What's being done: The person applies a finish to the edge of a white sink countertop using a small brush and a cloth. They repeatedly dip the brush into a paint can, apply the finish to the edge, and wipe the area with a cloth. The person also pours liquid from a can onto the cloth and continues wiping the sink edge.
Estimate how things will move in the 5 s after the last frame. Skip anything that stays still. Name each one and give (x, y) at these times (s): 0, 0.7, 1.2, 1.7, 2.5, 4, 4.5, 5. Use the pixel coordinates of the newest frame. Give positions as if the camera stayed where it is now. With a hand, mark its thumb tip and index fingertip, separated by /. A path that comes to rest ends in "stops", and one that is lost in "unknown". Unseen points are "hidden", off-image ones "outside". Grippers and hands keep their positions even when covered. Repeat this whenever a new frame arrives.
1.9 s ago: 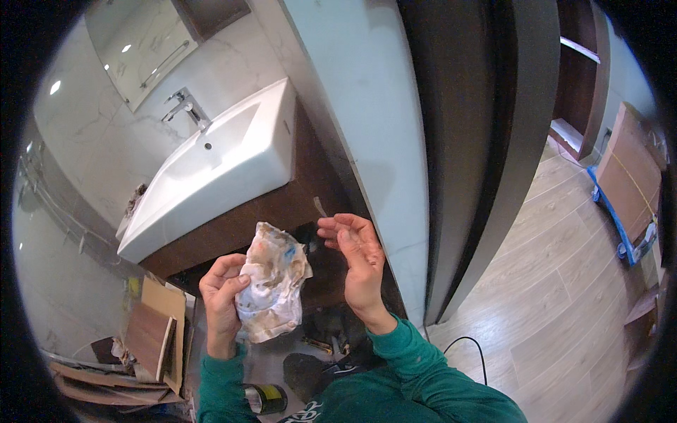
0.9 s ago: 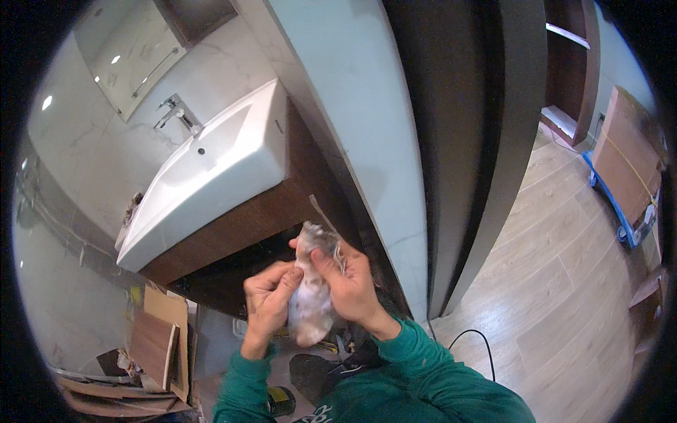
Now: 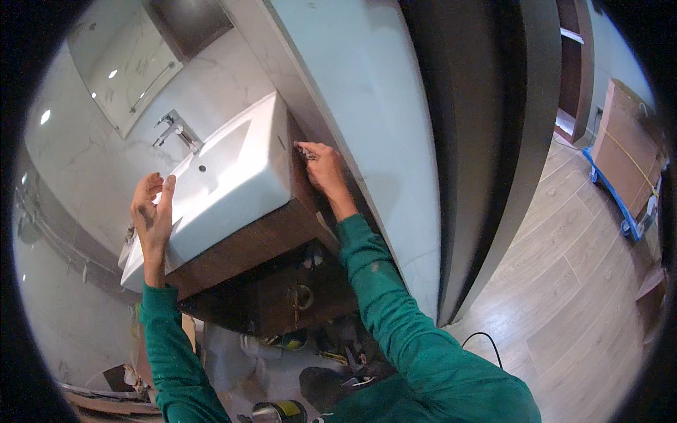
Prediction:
stained white cloth: (307, 155) (304, 134) (302, 120) (301, 124) (301, 136) (301, 135) (306, 148) (304, 137)
right hand: (312, 158)/(299, 140) (307, 139)/(297, 126) (305, 123)/(296, 112) (305, 128)/(297, 116) (305, 137)/(296, 127) (299, 136)/(300, 127) (300, 146)/(297, 136) (302, 141)/(296, 132)

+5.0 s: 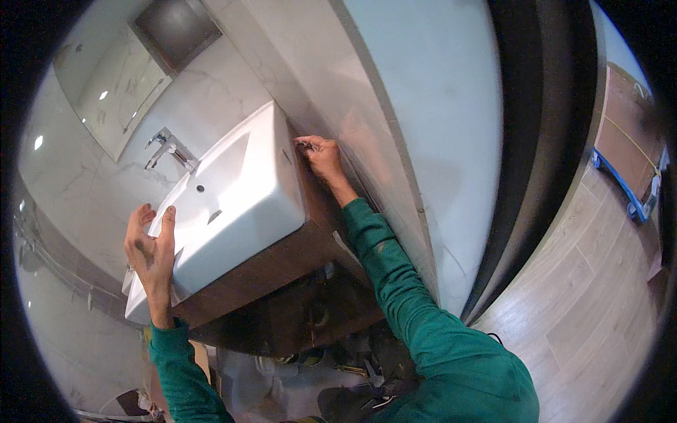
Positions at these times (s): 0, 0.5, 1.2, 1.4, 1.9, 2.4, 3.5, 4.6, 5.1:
stained white cloth: (306, 147) (313, 162) (308, 149) (313, 163) (314, 166) (309, 158) (307, 159) (372, 283) (313, 376)
left hand: (166, 209)/(147, 204) (166, 211)/(147, 207) (165, 211)/(146, 208) (165, 209)/(146, 205) (163, 211)/(145, 208) (164, 211)/(145, 209) (161, 213)/(143, 209) (148, 208)/(131, 201) (260, 362)/(270, 347)
right hand: (305, 152)/(297, 142) (306, 160)/(302, 151) (306, 151)/(299, 142) (311, 162)/(303, 153) (317, 169)/(303, 156) (312, 161)/(299, 147) (312, 165)/(296, 150) (363, 278)/(360, 254) (320, 318)/(297, 310)

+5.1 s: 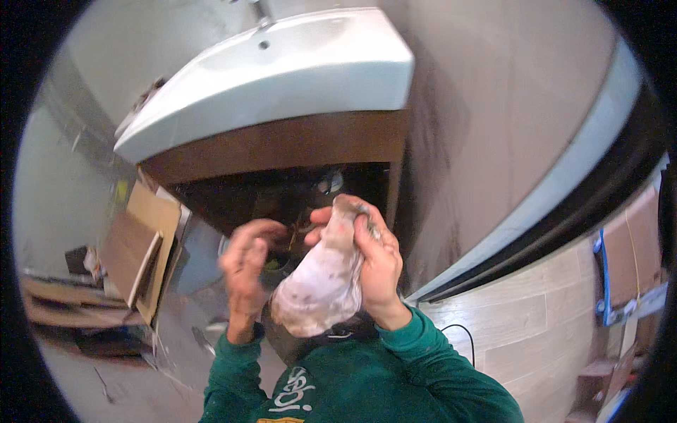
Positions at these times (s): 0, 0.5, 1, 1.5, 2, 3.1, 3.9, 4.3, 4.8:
stained white cloth: (320, 277) (265, 275) (310, 289) (324, 281) (305, 285) (395, 295) (423, 341) (421, 339) (404, 322)
round gold can lid: (208, 338) (208, 338) (208, 338) (203, 330) (199, 298) (214, 304) stops
caulking gun with sealant tube: hidden hidden (323, 305) (323, 305) (323, 305) (330, 305) (336, 299) (326, 289) (320, 290)
left hand: (259, 240)/(272, 229) (248, 286)/(246, 276) (199, 331)/(198, 330) (210, 337)/(207, 332) (210, 304)/(205, 294) (352, 317)/(355, 309) (333, 302)/(336, 297) (328, 292)/(324, 279) (289, 327)/(282, 318)
right hand: (362, 214)/(337, 196) (312, 246)/(308, 219) (308, 285)/(302, 276) (320, 272)/(315, 261) (309, 246)/(297, 253) (399, 262)/(394, 270) (429, 311)/(421, 318) (423, 310)/(416, 318) (401, 295)/(397, 304)

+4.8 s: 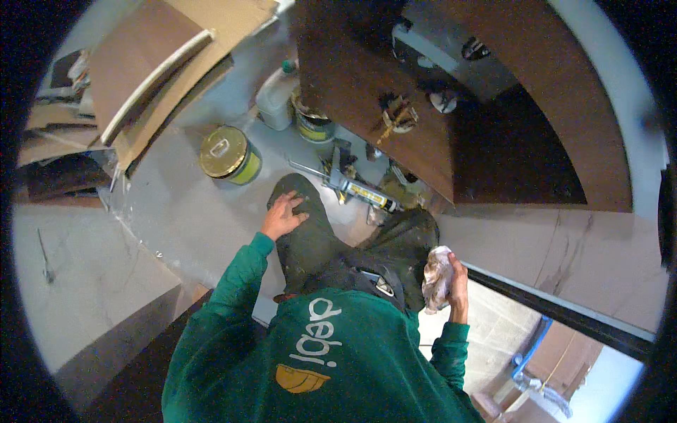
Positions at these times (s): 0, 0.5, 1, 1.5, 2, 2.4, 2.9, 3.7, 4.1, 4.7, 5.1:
stained white cloth: (437, 278) (440, 282) (440, 265) (448, 258) (426, 259) (434, 262) (417, 250) (383, 238) (353, 232) (336, 245) (322, 238)
translucent plastic jug: (276, 99) (280, 93) (274, 133) (263, 190) (247, 226) (246, 228) (238, 222) (257, 266) (319, 319) (310, 318) (292, 312)
green screw cap: (288, 67) (288, 67) (269, 95) (265, 166) (240, 212) (240, 212) (214, 212) (229, 263) hidden hidden hidden
left hand: (304, 212)/(297, 197) (283, 89)/(269, 83) (267, 113)/(256, 117) (247, 181)/(238, 177) (232, 207)/(219, 193) (231, 210)/(233, 193) (213, 200)/(209, 193) (231, 237)/(221, 220) (294, 265)/(293, 245) (310, 270)/(323, 254) (293, 259)/(307, 240)
right hand: (453, 253)/(437, 256) (463, 256)/(445, 259) (475, 250)/(458, 237) (476, 239)/(456, 220) (444, 232)/(430, 219) (456, 235)/(438, 226) (439, 222)/(424, 210) (378, 221)/(370, 203) (323, 237)/(327, 216) (326, 247)/(323, 235) (311, 238)/(308, 226)

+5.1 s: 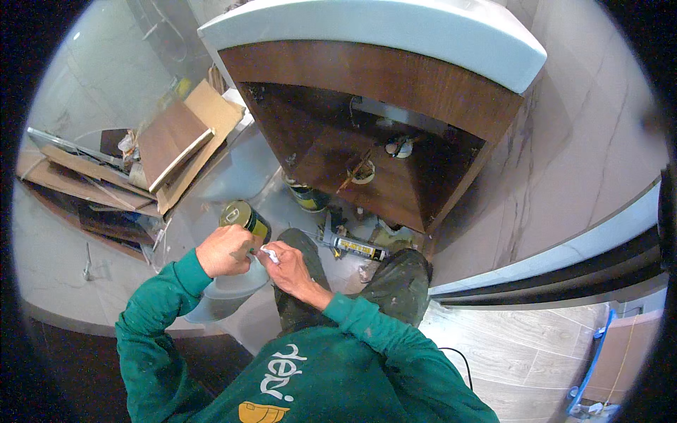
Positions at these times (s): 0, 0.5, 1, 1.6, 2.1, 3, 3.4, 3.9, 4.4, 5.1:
stained white cloth: (271, 255) (256, 260) (249, 257) (355, 258) (365, 262) (501, 139) (489, 84) (492, 62) (493, 55) (485, 74)
translucent plastic jug: (233, 288) (225, 288) (227, 284) (262, 247) stops
left hand: (244, 261)/(254, 250) (233, 275)/(242, 265) (228, 273)/(235, 263) (262, 243)/(258, 238) (268, 220)/(263, 219) (246, 161)/(241, 144) outside outside stops
right hand: (259, 251)/(262, 248) (249, 262)/(252, 260) (243, 258)/(247, 253) (356, 218)/(350, 215) (381, 228)/(370, 216) (502, 138)/(507, 127) (489, 82)/(491, 77) (489, 53)/(490, 49) (491, 48)/(492, 45) (486, 65)/(486, 61)

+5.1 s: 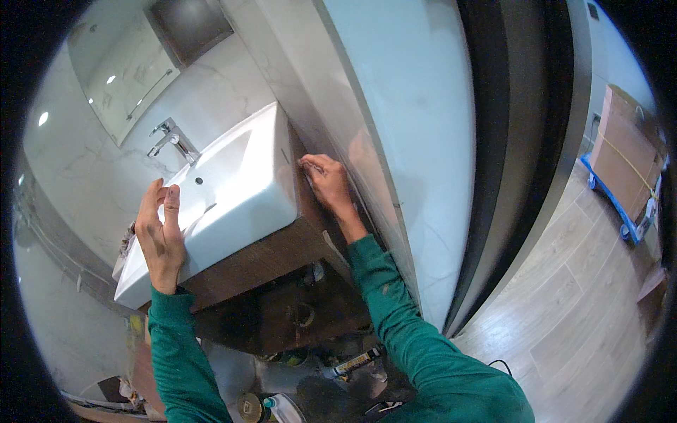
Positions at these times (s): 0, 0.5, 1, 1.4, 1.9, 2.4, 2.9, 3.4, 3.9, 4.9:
stained white cloth: (311, 168) (303, 169) (295, 160) (298, 157) (310, 188) (310, 183) (316, 197) (317, 211) (323, 217) (301, 160)
right hand: (305, 161)/(303, 156) (301, 160)/(297, 158) (299, 158)/(295, 157) (298, 152)/(294, 151) (304, 179)/(299, 179) (302, 177)/(297, 176) (309, 195)/(303, 190) (316, 209)/(311, 205) (317, 211)/(312, 206) (305, 160)/(296, 149)

